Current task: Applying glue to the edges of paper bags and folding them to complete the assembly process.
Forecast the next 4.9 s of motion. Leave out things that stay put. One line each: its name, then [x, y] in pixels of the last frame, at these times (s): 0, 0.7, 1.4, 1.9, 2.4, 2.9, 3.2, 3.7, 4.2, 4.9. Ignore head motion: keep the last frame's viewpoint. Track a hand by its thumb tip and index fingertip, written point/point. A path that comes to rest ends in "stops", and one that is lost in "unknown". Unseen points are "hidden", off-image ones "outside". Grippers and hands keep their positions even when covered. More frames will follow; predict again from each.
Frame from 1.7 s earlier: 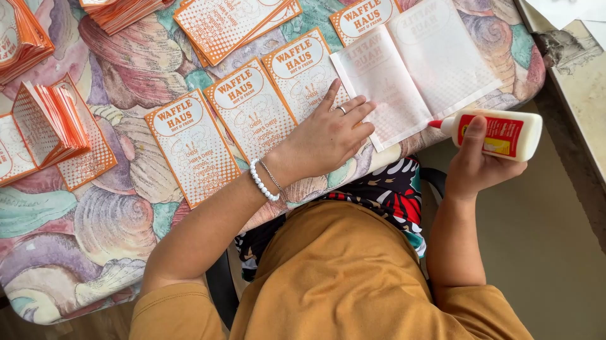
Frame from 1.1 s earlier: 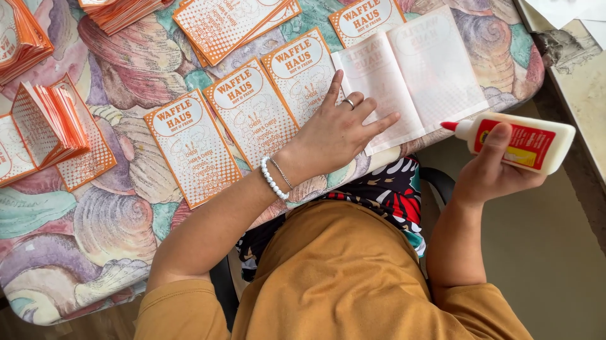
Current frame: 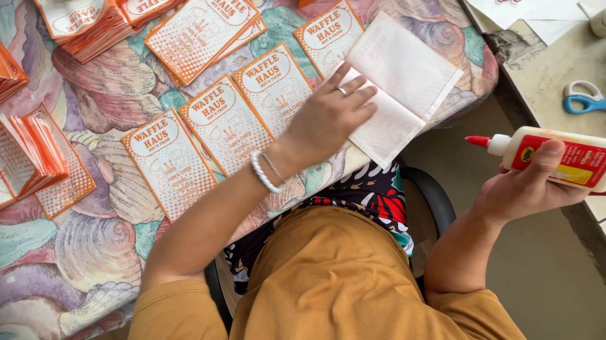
white glue bottle with red tip: [554, 159] [523, 145] [444, 136] [417, 143] [414, 147] [404, 155] [444, 127] [453, 124] [451, 132] [471, 114]
orange and white Waffle Haus paper bag: [396, 90] [366, 89] [347, 79] stops
left hand: [359, 110]/[373, 110] [349, 141]/[368, 124] [347, 137]/[355, 135] [343, 148]/[347, 134] [342, 151]/[347, 134] stops
right hand: [560, 149]/[575, 161] [522, 132]/[520, 145] [430, 123]/[446, 129] [397, 138]/[414, 137] [396, 140]/[413, 137] [383, 149]/[399, 148] [429, 115]/[448, 118] [438, 109]/[456, 113] [439, 117]/[458, 121] [458, 100]/[474, 103]

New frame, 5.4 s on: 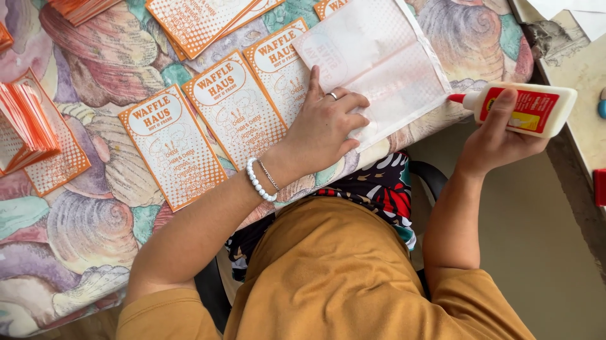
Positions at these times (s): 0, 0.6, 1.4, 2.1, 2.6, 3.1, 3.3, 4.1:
white glue bottle with red tip: [520, 108] [506, 118] [525, 112] [522, 96] [510, 85] stops
orange and white Waffle Haus paper bag: [372, 69] [379, 68] [379, 66] [385, 68] [387, 69] [396, 74] [412, 94] [451, 103]
left hand: [355, 147]/[364, 127] [357, 146]/[367, 127] [356, 145]/[369, 126] [360, 88]/[325, 10] [354, 91]/[332, 43] [351, 80]/outside [425, 139]/[397, 41] [445, 110]/[445, 93]
right hand: [512, 92]/[526, 96] [496, 102]/[498, 108] [510, 95]/[516, 103] [520, 101]/[560, 100] [510, 109]/[541, 100] [489, 130]/[520, 121] [485, 134]/[516, 127] [484, 160]/[521, 134]

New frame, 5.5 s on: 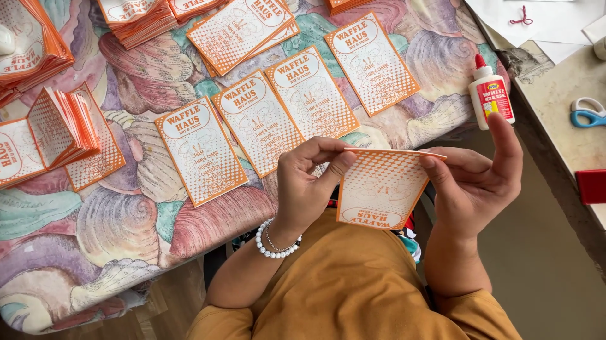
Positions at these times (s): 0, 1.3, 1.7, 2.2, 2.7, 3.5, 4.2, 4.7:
orange and white Waffle Haus paper bag: [382, 187] [359, 178] [379, 202] [361, 169] [373, 164] [378, 163] [363, 157] [324, 166]
left hand: [352, 154]/[350, 152] [339, 157]/[339, 160] [359, 159]/[371, 151] [326, 162]/[321, 160] [307, 163]/[300, 142] [310, 151]/[308, 147] [306, 152]/[303, 149] [295, 153]/[296, 156]
right hand: [424, 158]/[497, 119] [409, 151]/[411, 156] [394, 173]/[382, 167] [468, 158]/[466, 162] [405, 153]/[456, 101] [440, 136]/[498, 98] [436, 128]/[452, 104] [339, 144]/[342, 148]

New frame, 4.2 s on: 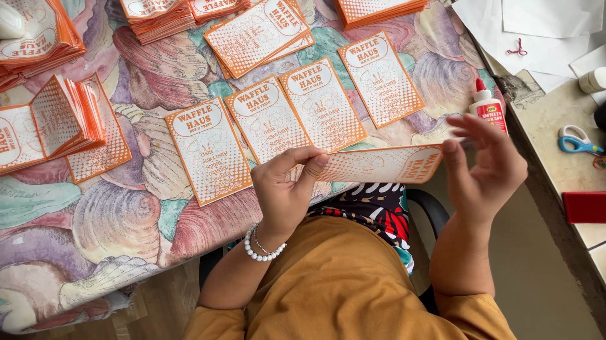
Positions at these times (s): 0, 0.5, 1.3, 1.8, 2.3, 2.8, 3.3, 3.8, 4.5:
orange and white Waffle Haus paper bag: [379, 164] [342, 170] [341, 159] [326, 168] [365, 95] [447, 54] [442, 53] [438, 55] [439, 57]
orange and white Waffle Haus paper bag: [381, 79] [381, 79] [381, 79] [381, 79] [381, 79] [381, 79] [384, 72] [387, 71] [393, 98]
left hand: [324, 156]/[321, 153] [315, 156]/[317, 159] [279, 148]/[277, 151] [271, 161]/[268, 161] [306, 154]/[308, 146] [403, 161]/[404, 139] [405, 115]/[407, 123] [411, 107]/[416, 93] [376, 134]/[394, 95]
right hand: [450, 141]/[465, 120] [357, 150]/[359, 155] [446, 135]/[432, 122] [387, 141]/[388, 145] [368, 161]/[393, 117] [478, 51]/[484, 15] [469, 56]/[485, 22] [453, 75]/[470, 37] [395, 152]/[393, 138]

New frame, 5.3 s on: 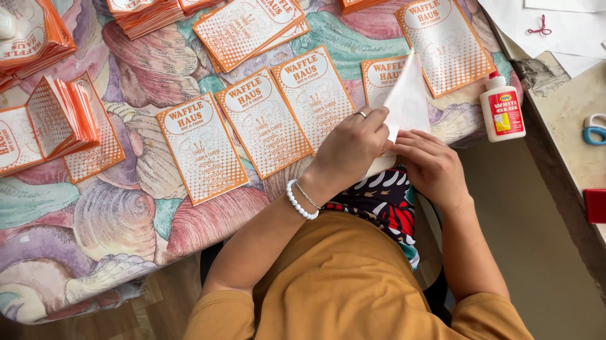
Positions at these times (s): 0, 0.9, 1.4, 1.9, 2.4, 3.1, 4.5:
white glue bottle with red tip: [502, 110] [502, 110] [502, 111] [579, 133] [429, 165] [394, 167] [432, 152]
orange and white Waffle Haus paper bag: [396, 99] [380, 110] [378, 116] [375, 117] [370, 112] [367, 108] [365, 106]
left hand: [384, 134]/[374, 140] [343, 177]/[354, 161] [325, 183]/[345, 163] [340, 188]/[349, 167] [339, 190]/[348, 168] [341, 189]/[345, 171] [351, 201]/[347, 169]
right hand: [406, 148]/[390, 150] [487, 129]/[496, 105] [491, 138]/[522, 113] [597, 136]/outside [416, 161]/[444, 161] [377, 161]/[401, 150] [423, 141]/[451, 146]

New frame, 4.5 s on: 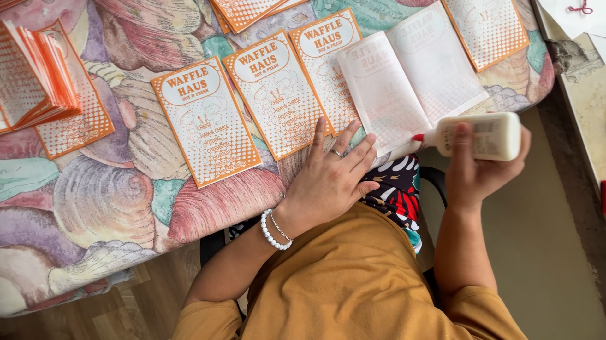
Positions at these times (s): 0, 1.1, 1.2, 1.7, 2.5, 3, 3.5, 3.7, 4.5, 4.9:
white glue bottle with red tip: [475, 136] [492, 139] [497, 137] [477, 145] [561, 143] [540, 149] [532, 146] [532, 147] [479, 138] [480, 145]
orange and white Waffle Haus paper bag: [412, 79] [413, 79] [414, 78] [414, 79] [418, 84] [412, 86] [365, 67] [369, 74] [385, 80] [395, 68]
left hand: [380, 186]/[375, 151] [380, 190]/[375, 150] [380, 189]/[376, 151] [380, 188]/[376, 150] [383, 168]/[390, 151] [352, 104]/[403, 94] [370, 122]/[368, 87] [355, 123]/[364, 111] [363, 113]/[372, 94] [363, 102]/[382, 107]
right hand: [465, 123]/[495, 130] [488, 126]/[520, 130] [494, 123]/[523, 129] [474, 132]/[497, 138] [596, 139]/[550, 129] [568, 143]/[531, 136] [555, 141]/[528, 134] [556, 141]/[527, 134] [477, 131]/[490, 120] [478, 138]/[493, 126]

